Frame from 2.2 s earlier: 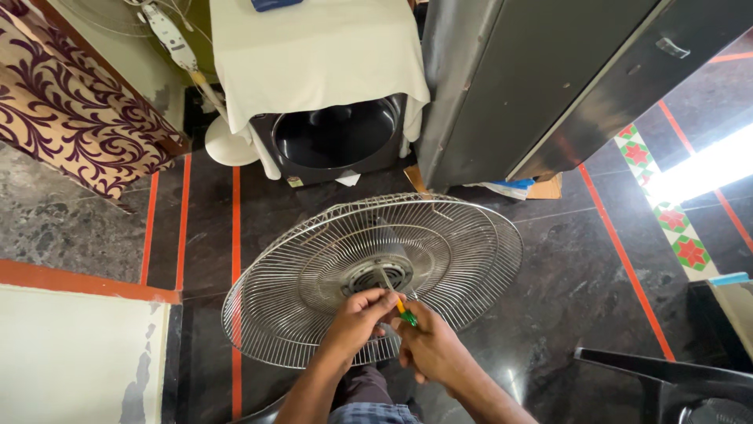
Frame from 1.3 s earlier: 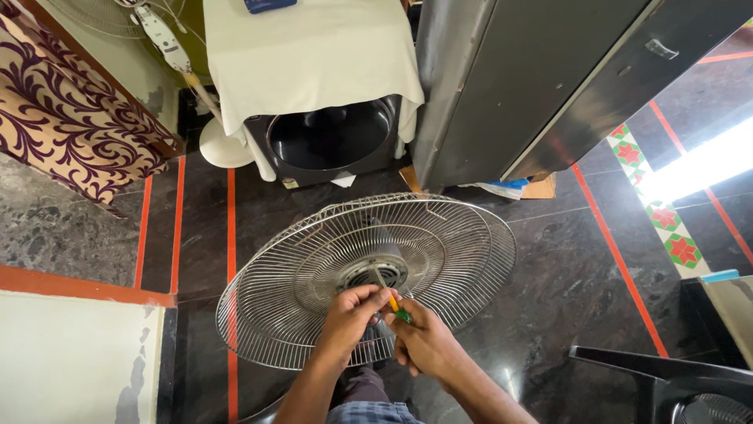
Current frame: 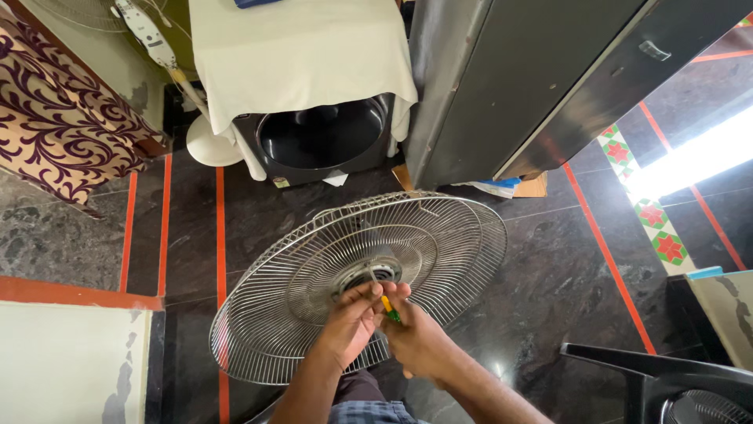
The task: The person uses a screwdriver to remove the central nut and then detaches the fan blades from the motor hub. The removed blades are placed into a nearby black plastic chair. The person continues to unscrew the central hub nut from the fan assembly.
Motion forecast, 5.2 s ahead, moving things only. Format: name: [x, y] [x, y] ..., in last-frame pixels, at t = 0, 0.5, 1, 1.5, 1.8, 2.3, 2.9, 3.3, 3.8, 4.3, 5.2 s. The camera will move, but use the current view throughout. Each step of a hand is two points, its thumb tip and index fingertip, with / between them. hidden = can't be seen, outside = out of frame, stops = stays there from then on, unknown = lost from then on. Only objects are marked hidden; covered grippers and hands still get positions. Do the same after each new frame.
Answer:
green and yellow screwdriver: [387, 305] [386, 307] [386, 305] [385, 309] [384, 307] [378, 308] [378, 304] [377, 302] [380, 298] [379, 293] [379, 288]
left hand: [376, 286]/[390, 289] [373, 289]/[384, 293] [376, 282]/[384, 292] [373, 290]/[382, 295] [373, 288]/[380, 294] [364, 286]/[374, 290] [365, 279]/[371, 285] [363, 281]/[374, 286] [363, 278]/[378, 281] [364, 273]/[380, 277] [364, 269]/[379, 274]
right hand: [381, 323]/[384, 298] [373, 317]/[374, 330] [378, 311]/[372, 323] [377, 331]/[382, 315] [379, 386]/[384, 373] [377, 419]/[410, 384] [423, 348]/[401, 366] [373, 395]/[405, 377] [373, 390]/[417, 371] [371, 385]/[416, 369] [371, 376]/[416, 361]

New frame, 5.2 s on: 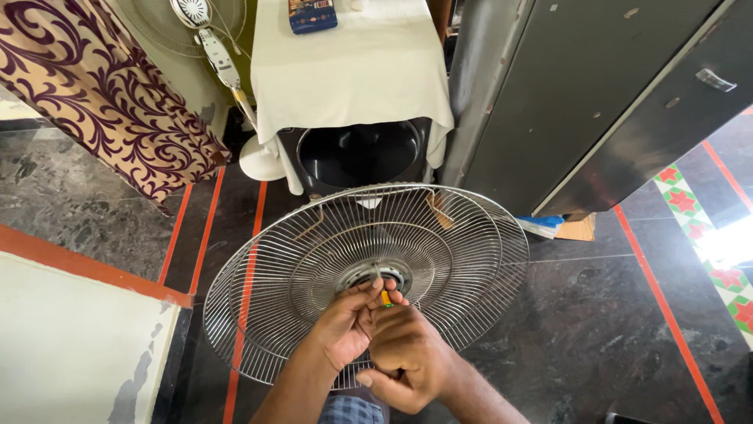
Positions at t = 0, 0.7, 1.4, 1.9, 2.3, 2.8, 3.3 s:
left hand: [376, 281]/[389, 286] [375, 279]/[389, 284] [413, 346]/[396, 299] [439, 308]/[401, 316] [435, 308]/[404, 314] [436, 324]/[408, 329] [436, 310]/[409, 323]
right hand: [365, 377]/[411, 371] [366, 375]/[411, 368] [370, 380]/[415, 366] [374, 380]/[416, 371] [387, 369]/[397, 372] [419, 363]/[402, 371] [392, 385]/[407, 378]

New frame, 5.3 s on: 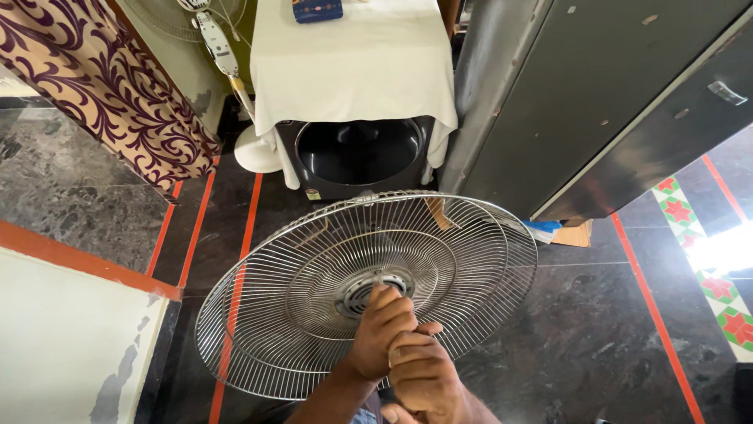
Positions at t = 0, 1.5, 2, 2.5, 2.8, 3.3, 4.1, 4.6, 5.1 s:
left hand: [441, 325]/[410, 333] [440, 323]/[409, 336] [443, 342]/[407, 350] [445, 351]/[414, 349] [444, 353]/[419, 345] [441, 350]/[419, 348] [437, 340]/[414, 338] [447, 355]/[420, 351] [440, 314]/[413, 326]
right hand: [361, 387]/[393, 386] [379, 408]/[415, 406] [426, 336]/[397, 325] [444, 350]/[433, 361] [440, 341]/[428, 352] [421, 403]/[406, 402] [406, 403]/[409, 400] [393, 403]/[407, 397] [387, 394]/[411, 388]

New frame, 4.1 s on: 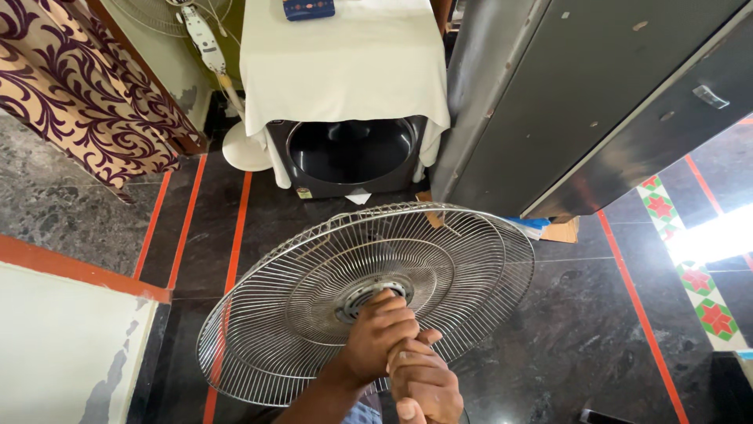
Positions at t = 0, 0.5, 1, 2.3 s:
left hand: [431, 340]/[408, 338] [440, 354]/[413, 351] [433, 313]/[406, 326] [442, 330]/[423, 326]
right hand: [400, 407]/[403, 401] [387, 406]/[400, 399] [381, 396]/[405, 389] [433, 384]/[409, 402]

